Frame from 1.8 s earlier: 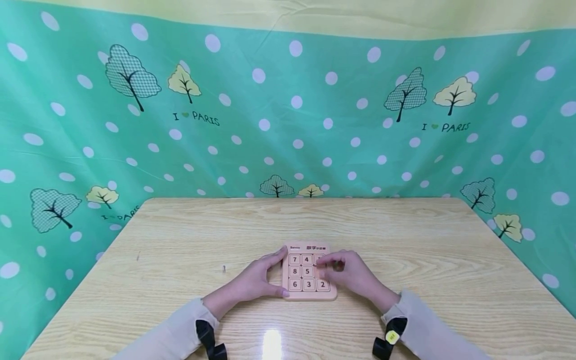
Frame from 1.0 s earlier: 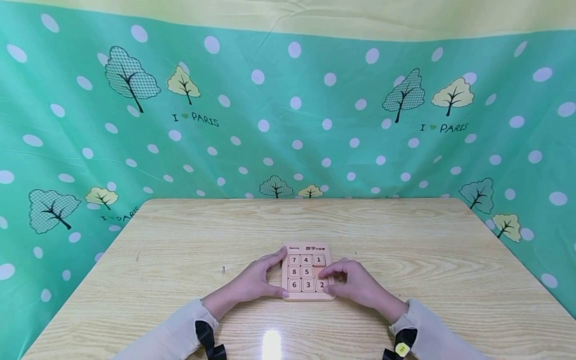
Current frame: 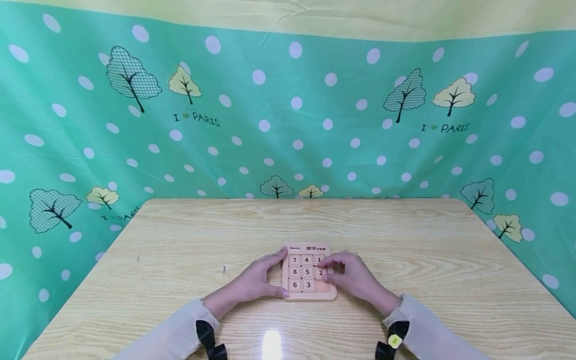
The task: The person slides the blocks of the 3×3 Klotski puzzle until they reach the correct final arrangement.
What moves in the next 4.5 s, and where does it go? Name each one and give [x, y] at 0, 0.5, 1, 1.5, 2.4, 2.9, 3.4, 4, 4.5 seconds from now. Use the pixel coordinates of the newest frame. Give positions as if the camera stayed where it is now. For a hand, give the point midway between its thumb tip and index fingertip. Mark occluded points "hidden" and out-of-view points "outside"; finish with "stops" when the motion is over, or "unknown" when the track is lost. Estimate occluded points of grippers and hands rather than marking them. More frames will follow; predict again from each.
wooden number 3 tile: [309, 285] [309, 285] [309, 285] [308, 284] [309, 284] [311, 285] [319, 285] stops
right hand: [318, 275] [316, 274] [306, 281] [303, 284] [298, 287] [300, 289] [308, 289] [309, 286] [297, 287]

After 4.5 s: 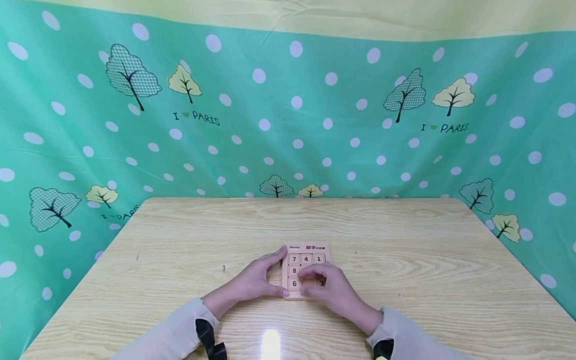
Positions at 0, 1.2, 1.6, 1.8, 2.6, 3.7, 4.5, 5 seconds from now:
wooden number 6 tile: [294, 284] [294, 283] [296, 284] [298, 284] [309, 283] stops
wooden number 8 tile: [294, 271] [294, 271] [294, 271] [294, 271] [294, 271] [294, 271] [294, 280] [294, 284]
right hand: [297, 286] [286, 287] [286, 288] [288, 288] [300, 288] [296, 272] [296, 280] [296, 284]

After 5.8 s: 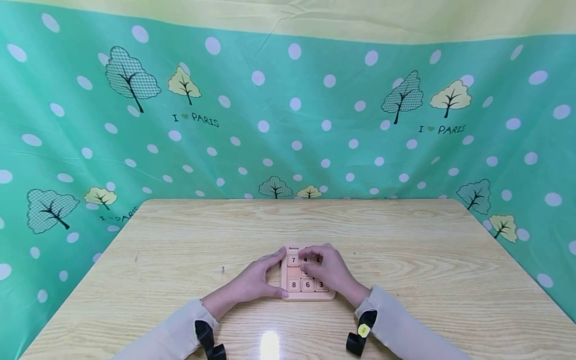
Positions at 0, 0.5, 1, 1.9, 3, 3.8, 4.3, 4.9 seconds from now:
wooden number 4 tile: [305, 260] [305, 260] [305, 260] hidden [305, 260] [294, 260] stops
wooden number 7 tile: [293, 260] [293, 260] [294, 261] [293, 272] stops
right hand: [297, 263] [296, 258] [294, 261] [295, 274] [309, 262] [298, 261] [296, 262] [309, 260]

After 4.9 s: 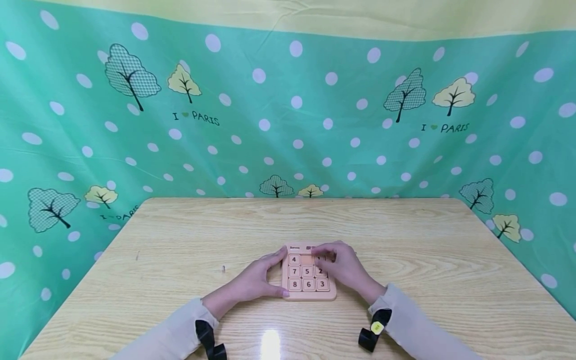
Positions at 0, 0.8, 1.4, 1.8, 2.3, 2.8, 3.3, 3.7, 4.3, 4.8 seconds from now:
wooden number 1 tile: [319, 258] [319, 259] [317, 259] [312, 260] [307, 260] stops
wooden number 2 tile: [320, 272] [320, 272] [320, 272] [320, 272] [320, 272] [320, 272] [321, 272] [320, 270] [319, 262] [319, 259]
right hand: [310, 259] [321, 259] [320, 261] [316, 261] [309, 261] [315, 266] [322, 272] [320, 271] [318, 264] [318, 261]

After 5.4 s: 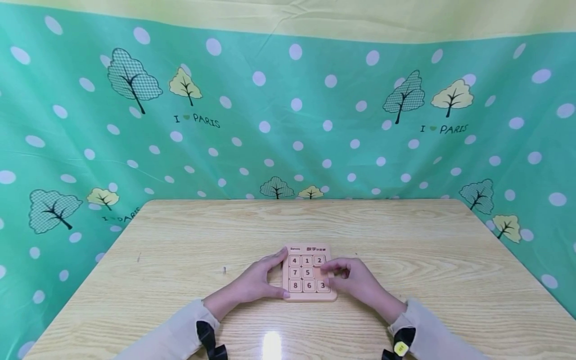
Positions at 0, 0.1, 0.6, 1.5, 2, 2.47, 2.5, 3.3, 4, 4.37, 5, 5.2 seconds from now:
wooden number 3 tile: [322, 285] [322, 285] [322, 285] [321, 272] [321, 272] hidden hidden hidden hidden hidden hidden hidden
wooden number 6 tile: [309, 285] [309, 285] [309, 285] [309, 285] [309, 285] [309, 285] [309, 285] [309, 286] [313, 286] [319, 286] stops
right hand: [319, 278] [320, 280] [320, 285] [318, 273] [312, 277] [304, 286] [304, 287] [300, 289] [303, 290] [309, 290] stops

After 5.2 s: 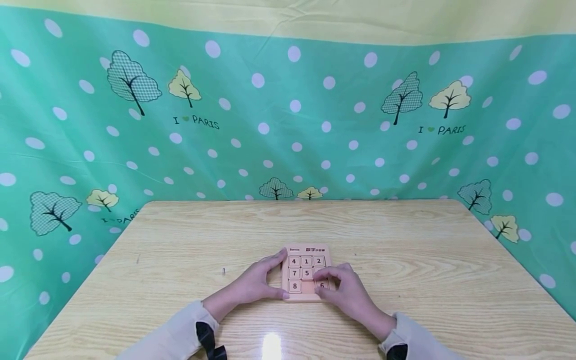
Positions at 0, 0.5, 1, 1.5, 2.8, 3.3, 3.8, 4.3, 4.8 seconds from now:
wooden number 8 tile: [294, 286] [294, 286] [295, 286] [294, 285] [305, 285] [308, 286] hidden hidden hidden
right hand: [311, 288] [296, 287] [288, 287] [286, 288] [296, 289] [299, 289] [298, 283] [295, 279] [296, 278]

